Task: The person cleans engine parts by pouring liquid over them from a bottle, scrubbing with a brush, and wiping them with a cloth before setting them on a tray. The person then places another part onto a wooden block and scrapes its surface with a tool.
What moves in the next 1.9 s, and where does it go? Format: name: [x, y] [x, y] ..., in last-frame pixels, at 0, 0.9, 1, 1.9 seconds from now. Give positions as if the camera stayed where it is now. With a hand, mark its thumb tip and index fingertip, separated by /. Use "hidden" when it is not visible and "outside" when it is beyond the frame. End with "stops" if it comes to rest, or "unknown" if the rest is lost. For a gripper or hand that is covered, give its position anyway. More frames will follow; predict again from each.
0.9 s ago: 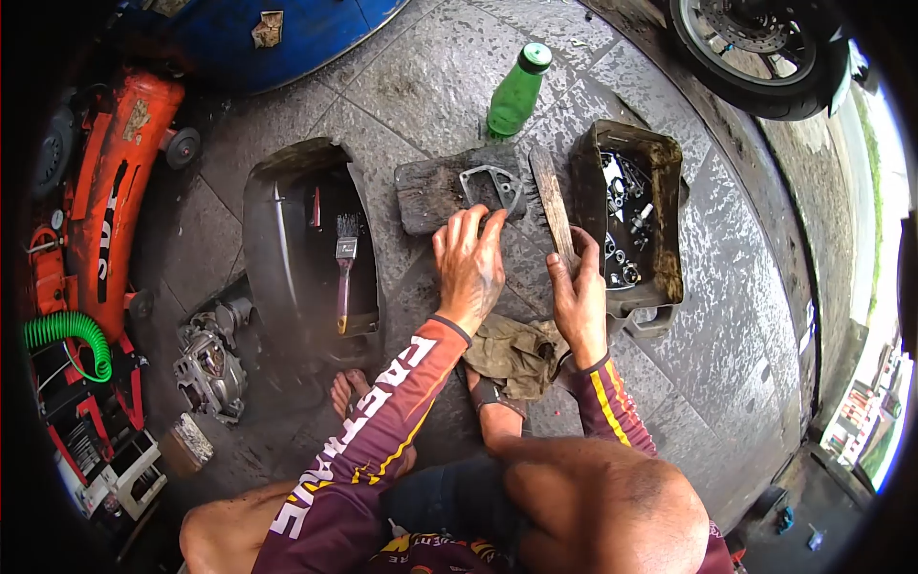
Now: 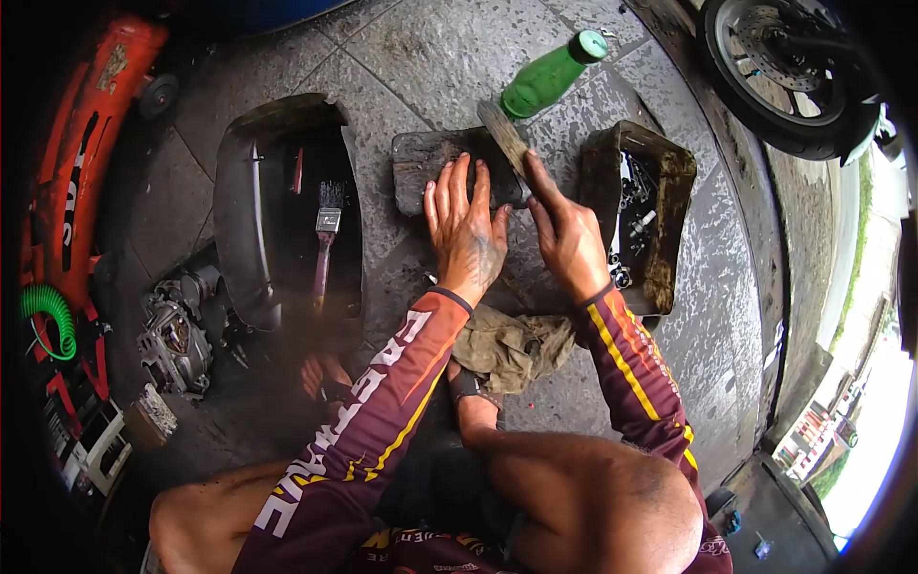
long flat metal file: [519, 155] [550, 191] [562, 224] [528, 282]
small grey metal engine cover: [496, 178] [497, 170] [501, 170] [515, 173]
left hand: [502, 209]/[482, 163] [504, 204]/[478, 160] [503, 203]/[477, 159] [527, 178]/[504, 128]
right hand: [536, 208]/[536, 157] [568, 238]/[567, 190] [579, 265]/[578, 217] [537, 333]/[555, 293]

